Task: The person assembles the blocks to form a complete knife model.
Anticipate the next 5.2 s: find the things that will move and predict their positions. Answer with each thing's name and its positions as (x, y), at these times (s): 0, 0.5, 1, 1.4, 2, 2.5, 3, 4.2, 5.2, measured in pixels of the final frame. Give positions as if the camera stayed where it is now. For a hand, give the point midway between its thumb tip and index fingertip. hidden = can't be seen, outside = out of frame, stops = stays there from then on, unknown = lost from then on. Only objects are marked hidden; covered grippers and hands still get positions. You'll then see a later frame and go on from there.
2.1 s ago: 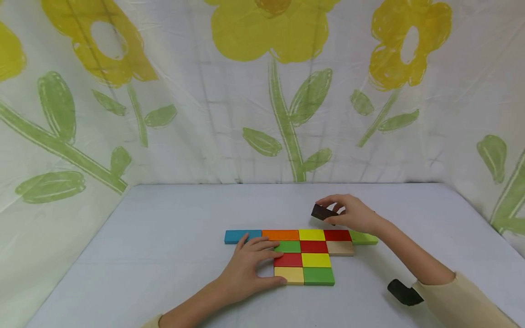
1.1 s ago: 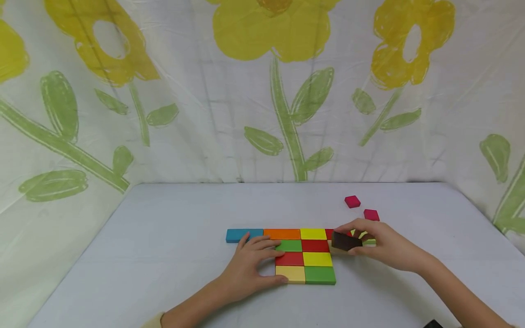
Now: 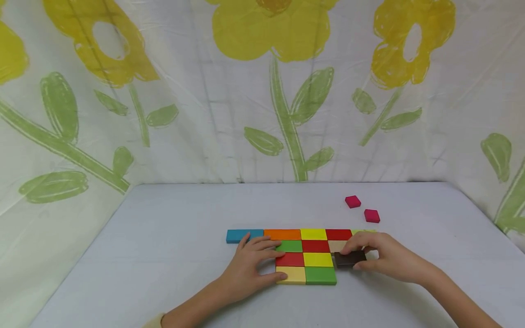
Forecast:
right hand: (343, 261) (343, 263) (348, 265) (354, 265) (350, 263) (351, 261) (363, 243) (373, 215) (376, 224)

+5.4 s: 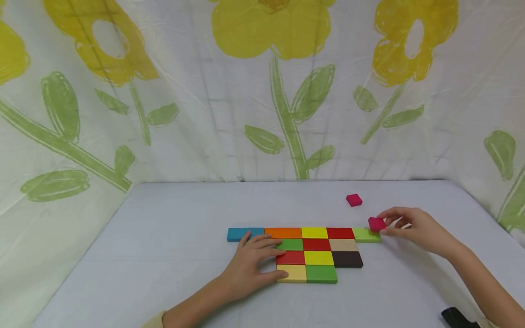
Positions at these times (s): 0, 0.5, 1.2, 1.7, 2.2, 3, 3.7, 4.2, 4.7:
small magenta square block: (377, 224) (372, 233) (365, 243) stops
right hand: (377, 226) (372, 236) (366, 244) (365, 246) (364, 248) (363, 248) (368, 238) (364, 218) (360, 202)

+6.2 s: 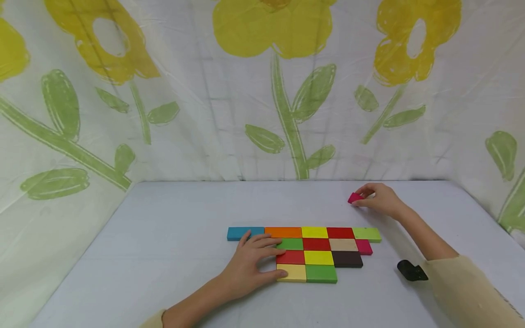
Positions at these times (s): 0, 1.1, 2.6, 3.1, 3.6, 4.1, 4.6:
small magenta square block: (355, 198) (357, 214) (347, 263) (344, 271) stops
right hand: (352, 200) (354, 218) (344, 266) (342, 274) stops

